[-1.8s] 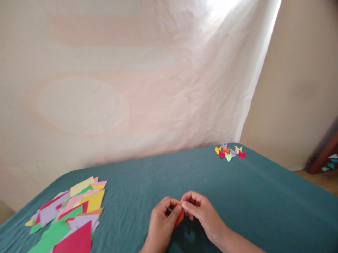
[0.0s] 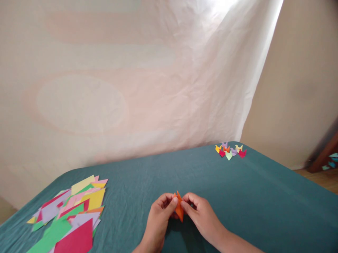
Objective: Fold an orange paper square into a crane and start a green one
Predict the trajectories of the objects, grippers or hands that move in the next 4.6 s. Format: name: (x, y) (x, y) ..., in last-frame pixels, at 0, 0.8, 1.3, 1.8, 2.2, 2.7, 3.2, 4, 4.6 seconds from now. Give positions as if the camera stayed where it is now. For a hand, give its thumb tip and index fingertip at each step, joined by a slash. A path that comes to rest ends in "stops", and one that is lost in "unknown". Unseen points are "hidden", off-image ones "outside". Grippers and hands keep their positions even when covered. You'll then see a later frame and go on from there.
orange folded origami paper: (179, 207) (184, 207) (184, 209) (185, 210) (183, 211) (181, 212) (179, 197) (180, 202) (179, 202)
right hand: (181, 201)/(182, 211) (182, 200)/(182, 207) (182, 200)/(182, 208) (183, 200)/(182, 211) (181, 202)/(181, 211) (179, 207)/(181, 215) (183, 200)/(184, 205) (183, 200)/(179, 203) (182, 203)/(183, 206)

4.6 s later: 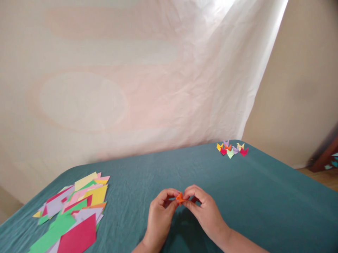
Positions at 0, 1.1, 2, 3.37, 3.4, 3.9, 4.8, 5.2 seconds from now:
right hand: (183, 199)/(184, 202) (185, 200)/(186, 196) (185, 197)/(184, 199) (187, 194)/(184, 189) (188, 194)/(184, 188) (185, 197)/(183, 196) (185, 197)/(186, 195) (185, 195)/(186, 200)

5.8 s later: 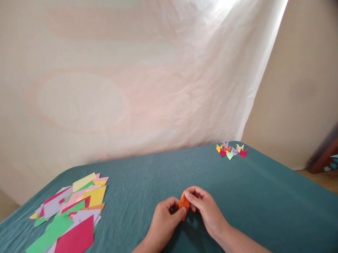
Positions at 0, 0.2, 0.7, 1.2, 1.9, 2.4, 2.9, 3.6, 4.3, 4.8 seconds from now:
orange folded origami paper: (184, 204) (183, 198) (181, 200) (182, 199) (180, 206) (180, 210) (179, 210) (180, 205) (180, 205) (173, 201)
left hand: (186, 208)/(185, 214) (183, 200)/(183, 209) (180, 198)/(186, 202) (188, 205)/(187, 211) (181, 197)/(183, 206) (184, 200)/(183, 210) (184, 200)/(180, 209) (182, 199)/(181, 203) (181, 196)/(180, 203) (177, 196)/(177, 201)
right hand: (187, 192)/(186, 197) (190, 188)/(189, 194) (182, 199)/(182, 202) (185, 194)/(184, 200) (184, 196)/(181, 199) (183, 198)/(183, 201) (185, 195)/(183, 195) (186, 199)/(184, 198) stops

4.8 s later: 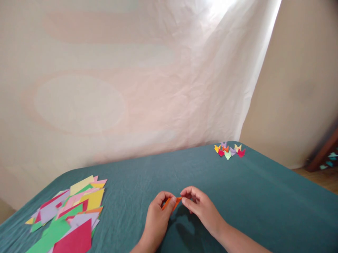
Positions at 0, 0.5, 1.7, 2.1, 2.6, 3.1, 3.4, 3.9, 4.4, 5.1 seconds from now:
orange folded origami paper: (171, 202) (169, 205) (183, 212) (177, 204) (177, 200) (176, 200) (177, 198) (175, 198) (174, 197) (175, 202)
left hand: (175, 197)/(175, 203) (177, 199)/(177, 205) (183, 210)/(182, 216) (178, 200)/(177, 207) (178, 200)/(178, 204) (178, 201)/(178, 204) (178, 199)/(181, 202) (176, 198)/(176, 205) (180, 201)/(179, 201) (179, 199)/(183, 200)
right hand: (184, 200)/(182, 198) (182, 200)/(182, 203) (187, 191)/(187, 197) (181, 201)/(182, 206) (181, 202)/(182, 204) (182, 199)/(181, 202) (183, 198)/(181, 203) (183, 199)/(182, 202) (181, 202)/(181, 207) (183, 202)/(181, 208)

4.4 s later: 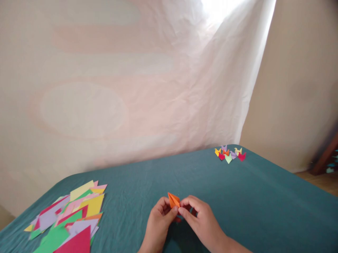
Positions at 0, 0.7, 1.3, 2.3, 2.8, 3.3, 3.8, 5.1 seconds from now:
left hand: (180, 206)/(180, 206) (179, 204)/(184, 205) (181, 205)/(185, 207) (175, 201)/(179, 204) (177, 204)/(180, 210) (179, 204)/(178, 209) (176, 204)/(177, 209) (167, 196)/(170, 190)
right hand: (182, 208)/(181, 212) (184, 207)/(182, 213) (183, 206)/(183, 214) (181, 208)/(181, 215) (179, 208)/(180, 220) (178, 209)/(182, 222) (178, 210)/(182, 222) (179, 208)/(183, 220)

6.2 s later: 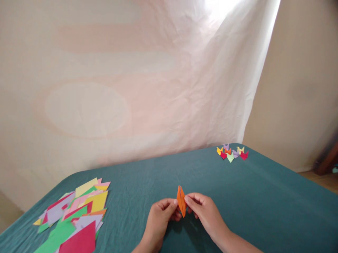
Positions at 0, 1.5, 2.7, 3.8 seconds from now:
orange folded origami paper: (181, 201) (183, 208) (183, 213) (185, 213)
left hand: (178, 199)/(183, 208) (181, 202)/(182, 207) (180, 200)/(180, 209) (185, 208)/(185, 207)
right hand: (186, 197)/(183, 203) (186, 202)/(185, 204) (182, 204)/(183, 209) (183, 205)/(188, 209)

